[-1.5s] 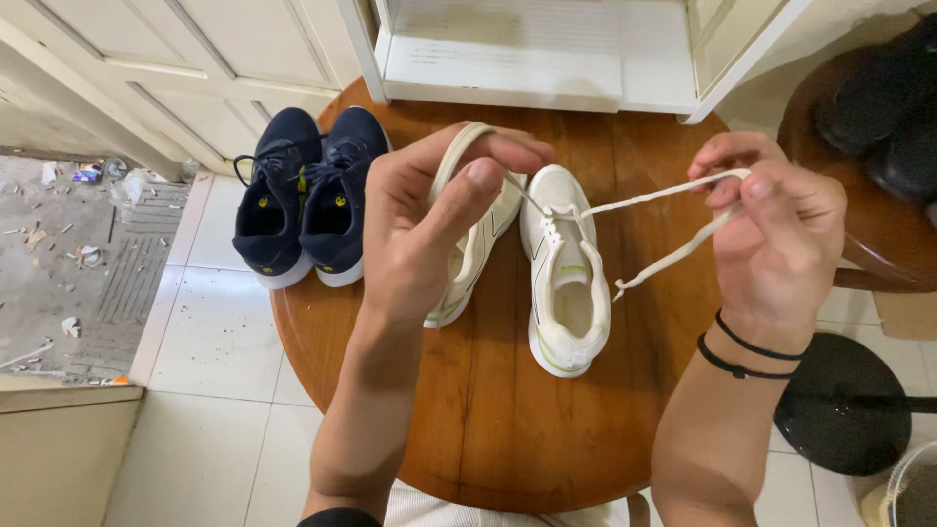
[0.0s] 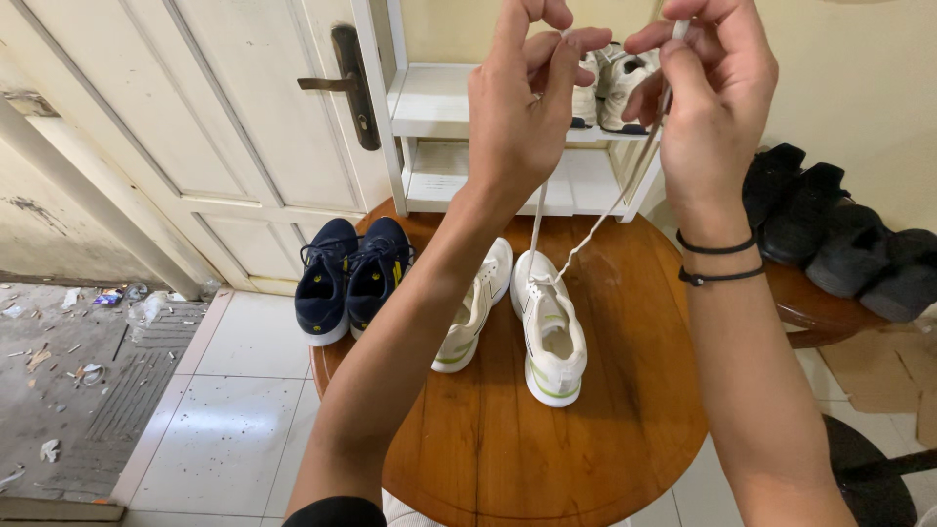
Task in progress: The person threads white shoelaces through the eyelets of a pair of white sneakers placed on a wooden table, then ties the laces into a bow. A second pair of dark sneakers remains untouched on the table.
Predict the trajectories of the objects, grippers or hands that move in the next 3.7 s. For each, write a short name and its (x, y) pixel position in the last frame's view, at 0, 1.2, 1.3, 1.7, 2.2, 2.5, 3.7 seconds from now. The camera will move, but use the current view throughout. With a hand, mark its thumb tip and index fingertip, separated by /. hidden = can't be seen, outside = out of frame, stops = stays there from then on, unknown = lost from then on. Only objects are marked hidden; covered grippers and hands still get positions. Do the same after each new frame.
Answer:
white shoelace: (543, 281) (545, 276) (545, 277) (545, 276) (545, 280) (548, 278) (559, 311)
left hand: (569, 35)/(559, 24) (530, 270)/(516, 278) (527, 269)/(516, 277) (523, 270)/(511, 277) (518, 264)/(512, 272) (525, 237)/(533, 235) outside
right hand: (677, 42)/(670, 27) (557, 279)/(568, 286) (555, 283)/(568, 289) (568, 283)/(582, 287) (568, 286)/(579, 294) (589, 259)/(580, 257) outside

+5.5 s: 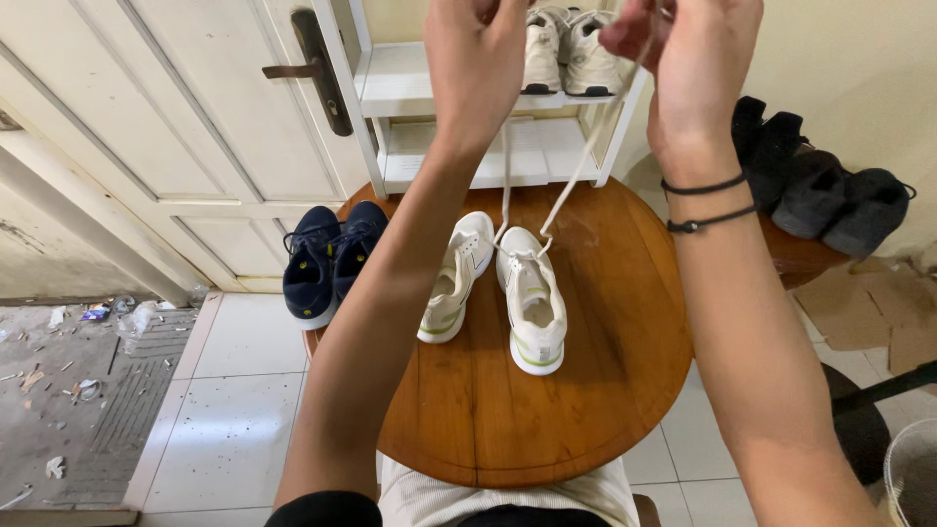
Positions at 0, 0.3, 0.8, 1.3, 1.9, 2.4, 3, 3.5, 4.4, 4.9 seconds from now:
white shoelace: (523, 252) (528, 240) (538, 226) (520, 208) (510, 240) stops
left hand: outside/(518, 19) (492, 110)/(493, 116) (536, 234)/(517, 231) (534, 262)/(507, 252) (505, 260)/(508, 251) (505, 265)/(508, 257) (501, 261)/(505, 255) (497, 253)/(502, 257) (495, 254)/(501, 259) (496, 254)/(486, 246)
right hand: outside/(649, 5) (646, 76)/(636, 101) (577, 167)/(573, 174) (617, 131)/(617, 127) (515, 239)/(516, 241) stops

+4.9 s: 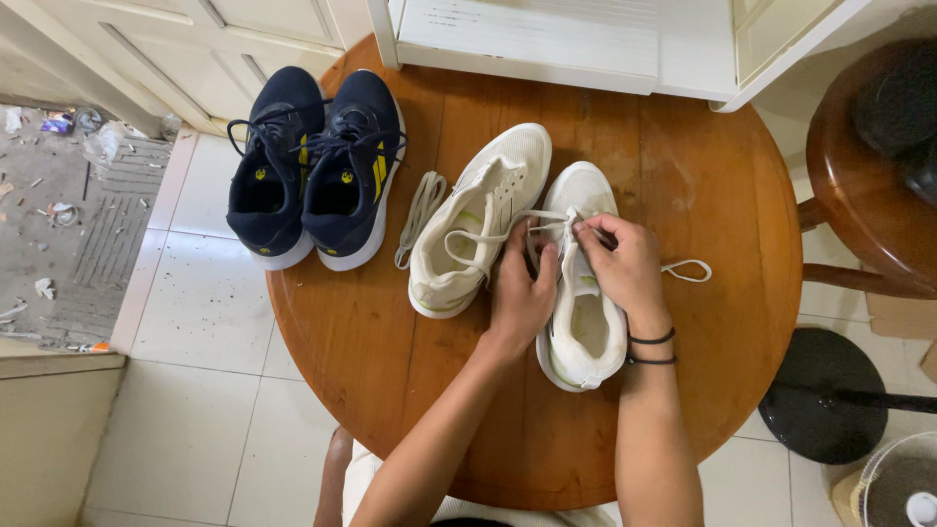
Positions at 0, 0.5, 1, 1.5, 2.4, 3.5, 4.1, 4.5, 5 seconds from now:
white shoelace: (565, 218) (564, 223) (563, 221) (569, 225) (574, 224) (577, 221) (591, 222) (585, 221) (584, 229)
left hand: (548, 246)/(535, 222) (561, 243)/(557, 235) (562, 225)/(559, 231) (555, 217)/(548, 227) (492, 214)/(456, 176) (498, 207)/(493, 215) (560, 238)/(568, 218) (546, 238)/(546, 236) (525, 248)/(521, 243)
right hand: (577, 228)/(580, 230) (577, 231)/(576, 230) (579, 232)/(578, 229) (575, 244)/(578, 228) (588, 263)/(606, 217) (624, 254)/(638, 271) (612, 254)/(620, 268) (614, 258)/(616, 270) (618, 256)/(624, 274)

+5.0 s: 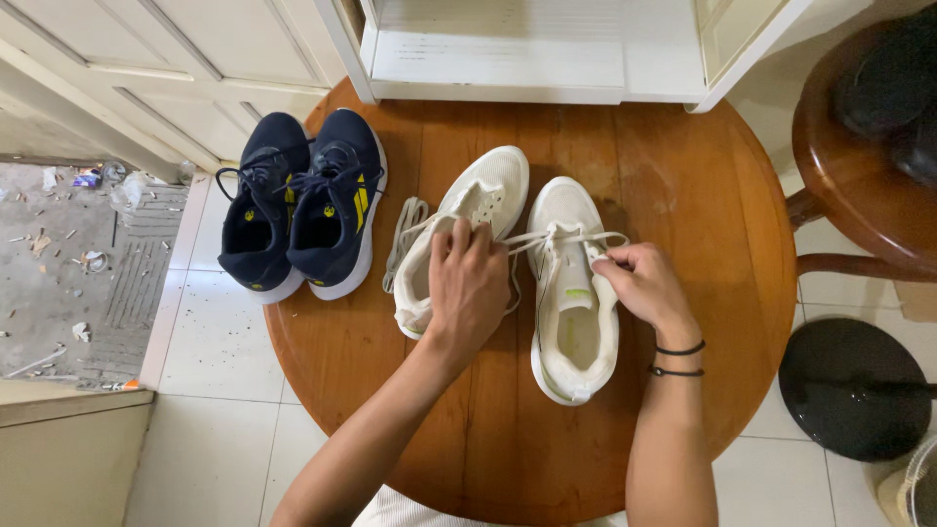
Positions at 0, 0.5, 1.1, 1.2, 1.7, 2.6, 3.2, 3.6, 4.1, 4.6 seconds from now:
left hand: (497, 261)/(494, 256) (529, 244)/(533, 237) (509, 259)/(507, 254) (524, 249)/(521, 240) (518, 253)/(519, 246) (521, 255)/(523, 254) (509, 263)/(501, 266) (523, 279)/(524, 255) (538, 272)/(530, 235) (545, 233)/(546, 220)
right hand: (596, 261)/(605, 278) (595, 254)/(604, 269) (601, 255)/(612, 274) (599, 255)/(609, 274) (601, 255)/(609, 277) (601, 255)/(614, 276) (610, 251)/(616, 271) stops

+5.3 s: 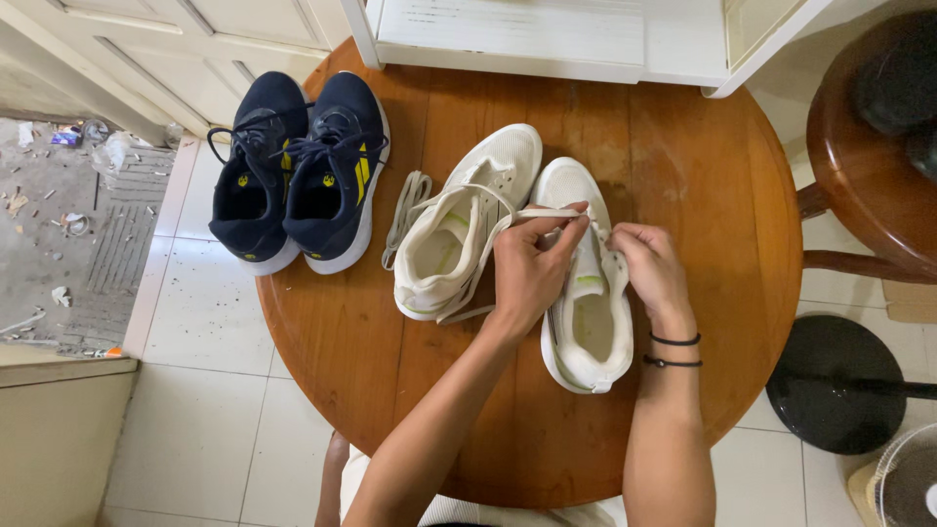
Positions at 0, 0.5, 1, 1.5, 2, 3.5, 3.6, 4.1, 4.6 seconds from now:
white sneaker: (583, 275) (582, 274) (573, 293) stops
white shoelace: (556, 214) (553, 221) (542, 211) (530, 179) (483, 186) outside outside outside (84, 275)
left hand: (582, 222)/(582, 207) (585, 230)/(580, 212) (573, 220)/(567, 207) (549, 194)/(537, 191) (503, 212)/(499, 190) outside outside outside (10, 270)/outside
right hand: (615, 237)/(612, 257) (613, 240)/(616, 261) (563, 232)/(559, 212) (544, 203)/(544, 192) (512, 203)/(521, 211) outside outside outside (148, 304)/(192, 303)

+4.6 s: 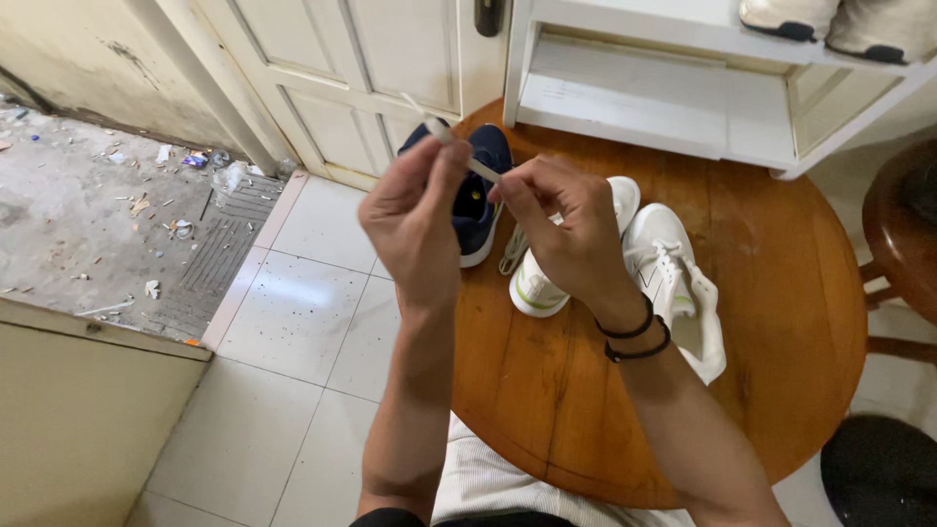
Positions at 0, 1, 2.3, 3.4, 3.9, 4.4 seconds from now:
white sneaker: (674, 293) (689, 294) (679, 297) (677, 301) (695, 293) (705, 292)
white shoelace: (471, 164) (611, 257) (601, 260) (594, 261) (684, 263) (684, 264)
left hand: (444, 152)/(442, 133) (699, 253)/(700, 247) (690, 262)/(689, 258) (688, 261)/(684, 251) (696, 274)/(686, 237) (670, 265)/(671, 229)
right hand: (506, 182)/(502, 199) (700, 281)/(702, 263) (708, 282)/(696, 266) (711, 264)/(702, 264) (737, 267)/(729, 267) (775, 277)/(765, 281)

